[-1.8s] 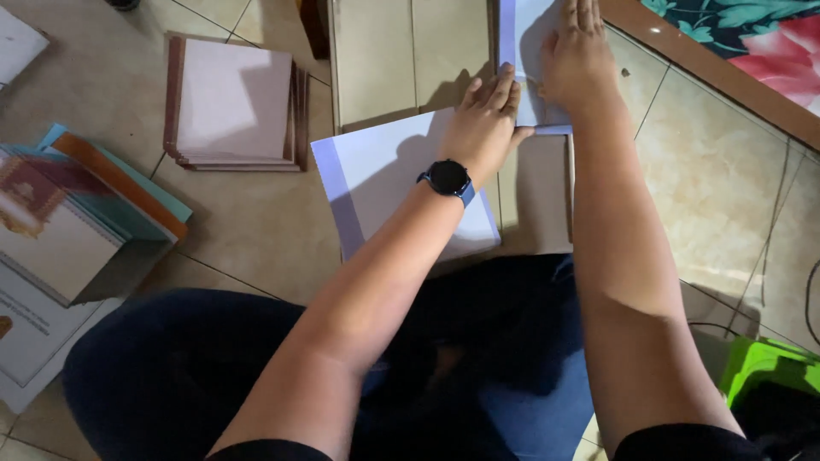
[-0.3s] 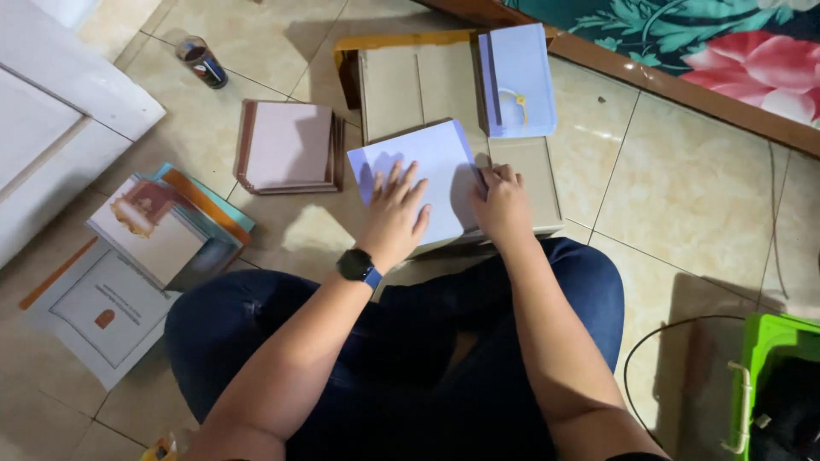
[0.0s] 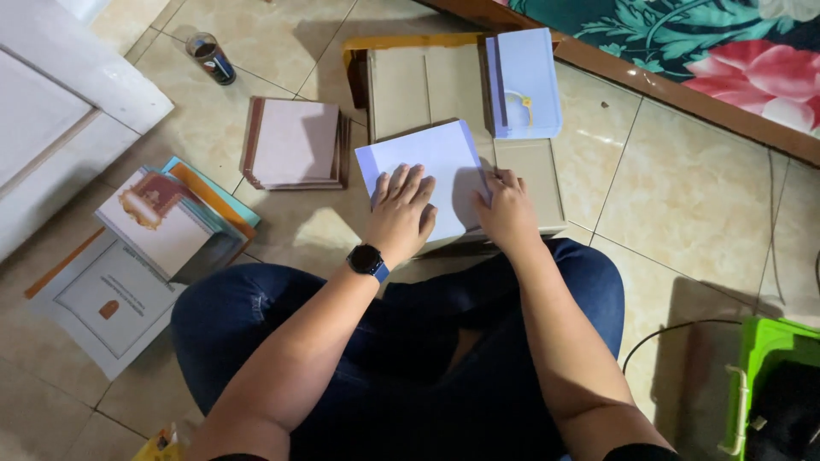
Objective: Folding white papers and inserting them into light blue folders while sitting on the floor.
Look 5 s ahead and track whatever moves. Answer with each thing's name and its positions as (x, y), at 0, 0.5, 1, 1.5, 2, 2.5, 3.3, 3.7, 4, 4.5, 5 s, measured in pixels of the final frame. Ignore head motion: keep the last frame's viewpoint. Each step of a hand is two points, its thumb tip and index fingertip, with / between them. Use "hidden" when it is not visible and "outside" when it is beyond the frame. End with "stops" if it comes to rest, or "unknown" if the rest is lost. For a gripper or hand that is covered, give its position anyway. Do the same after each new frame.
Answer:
light blue card sheet with purple edges: (423, 183) (423, 183) (424, 188) (416, 190) (411, 193) (392, 197) stops
left hand: (436, 209)/(433, 179) (433, 209)/(429, 180) (433, 202)/(430, 189) (427, 185)/(432, 186) (421, 181)/(429, 184) (393, 188)/(380, 137) (413, 199)/(404, 166) (411, 197)/(403, 164) (412, 198)/(403, 164) (408, 199)/(399, 165) (451, 242)/(445, 206)
right hand: (473, 199)/(485, 179) (483, 200)/(492, 185) (470, 203)/(485, 177) (449, 213)/(445, 198) (421, 235)/(437, 193) (424, 229)/(415, 197) (425, 182)/(407, 149) (432, 205)/(414, 172) (438, 220)/(422, 188) (421, 176)/(404, 145) (475, 178)/(475, 144)

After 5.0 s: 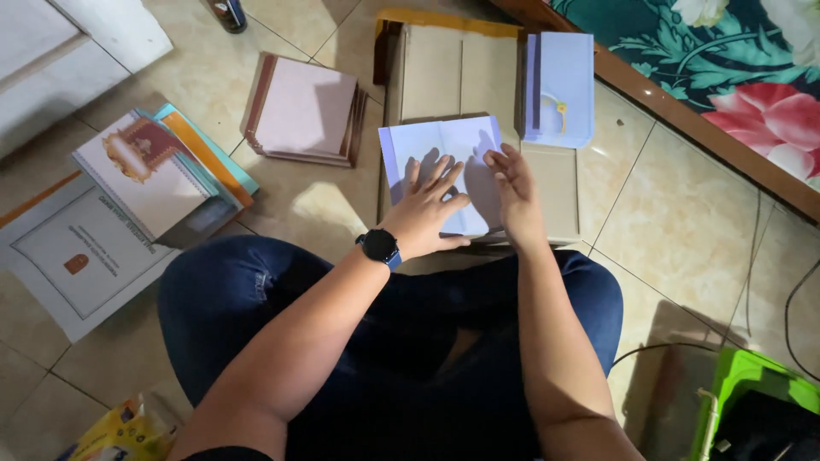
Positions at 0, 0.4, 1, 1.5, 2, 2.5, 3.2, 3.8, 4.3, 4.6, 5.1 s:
stack of folded light blue cards: (559, 90) (559, 90) (559, 90) (559, 90) (559, 90) (559, 90) (559, 90) (559, 90) (559, 97) (569, 82) (489, 156)
light blue card sheet with purple edges: (415, 181) (417, 182) (414, 175) (414, 178) (444, 159) (583, 75) (567, 89) (564, 91) (564, 94) (571, 80) hidden
left hand: (467, 241)/(465, 202) (464, 238)/(466, 213) (468, 199)/(452, 207) (415, 168)/(417, 154) (439, 184)/(412, 157) (561, 141)/(561, 99) (549, 147)/(533, 112) (550, 148)/(531, 112) (554, 149)/(532, 113) (555, 119)/(535, 110) (451, 175)/(433, 129)
right hand: (500, 179)/(505, 144) (500, 177)/(497, 148) (493, 177)/(471, 174) (474, 190)/(456, 189) (471, 199)/(470, 173) (607, 112)/(606, 99) (567, 139)/(586, 106) (566, 137)/(582, 107) (574, 127)/(578, 127) (582, 117)/(598, 103) (535, 175)/(535, 145)

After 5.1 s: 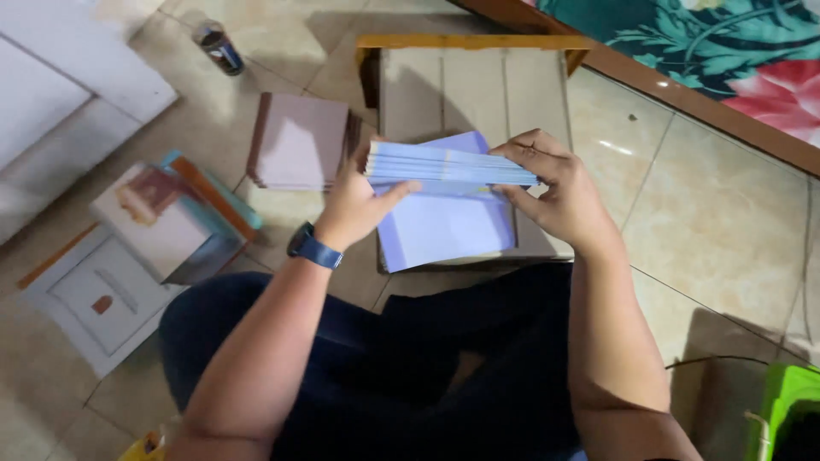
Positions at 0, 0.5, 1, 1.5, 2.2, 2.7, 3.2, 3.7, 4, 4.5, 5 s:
stack of folded light blue cards: (451, 169) (440, 182) (436, 178) (439, 176) (440, 169) (433, 168) (441, 167) (436, 170) (436, 170) (414, 155) (436, 167)
left hand: (418, 190)/(395, 145) (424, 207)/(396, 160) (423, 200)/(393, 150) (380, 161)/(394, 148) (421, 182)/(384, 147) (416, 185)/(386, 136) (409, 184)/(396, 165) (408, 174)/(394, 161) (406, 176)/(393, 162) (438, 192)/(411, 160) (435, 195)/(405, 146)
right hand: (498, 187)/(493, 156) (482, 200)/(506, 136) (476, 196)/(482, 157) (472, 191)/(489, 156) (470, 192)/(491, 160) (449, 187)/(480, 116) (430, 181)/(423, 154) (463, 178)/(456, 153) (478, 186)/(479, 160) (439, 199)/(443, 179) (433, 194)/(444, 171)

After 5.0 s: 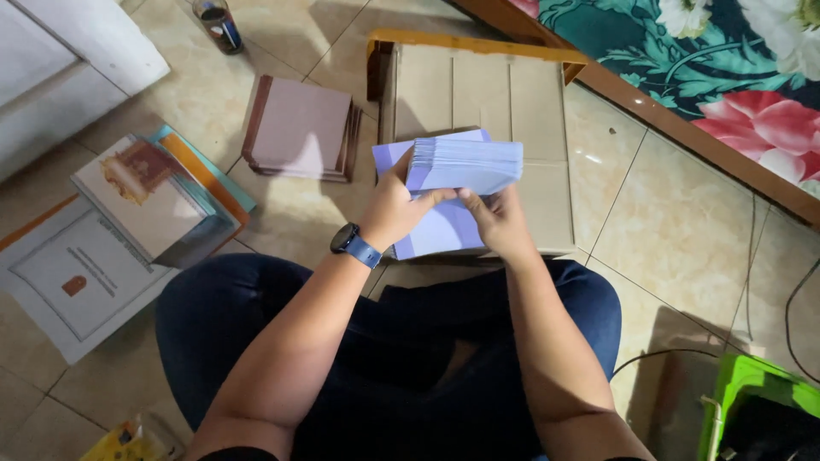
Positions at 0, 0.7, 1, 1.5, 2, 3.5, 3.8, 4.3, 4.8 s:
stack of folded light blue cards: (465, 168) (542, 94) (559, 92) (548, 100) stops
light blue card sheet with purple edges: hidden (542, 94) (558, 93) (548, 100) (558, 97) stops
left hand: (465, 193)/(435, 147) (534, 127)/(511, 112) (556, 108)/(528, 109) (537, 118)/(509, 98) (520, 113)/(523, 75) (455, 213)/(447, 177) (452, 210)/(445, 180) (469, 185)/(458, 191) (463, 181)/(455, 189)
right hand: (458, 194)/(469, 172) (556, 136)/(562, 108) (575, 116)/(576, 107) (570, 124)/(569, 115) (608, 107)/(624, 102) (502, 209)/(502, 189) (507, 206)/(506, 190) (469, 220)/(462, 202) (468, 221)/(473, 193)

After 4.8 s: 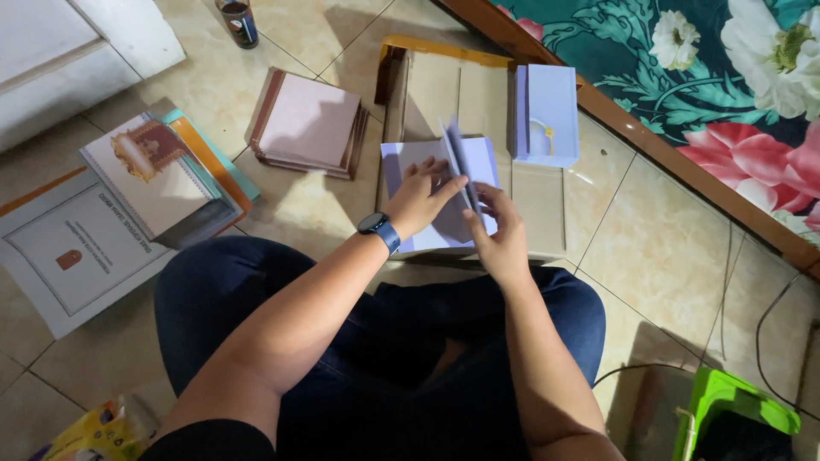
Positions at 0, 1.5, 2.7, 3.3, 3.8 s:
light blue card sheet with purple edges: (439, 191) (410, 193) (417, 188) (418, 167) (552, 105)
left hand: (463, 176)/(452, 186) (425, 184)/(422, 151) (395, 163)/(375, 152) (400, 154)/(389, 146) (514, 164)/(506, 130)
right hand: (467, 212)/(473, 187) (449, 221)/(439, 187) (451, 205)/(454, 187) (468, 203)/(471, 172) (583, 157)/(588, 125)

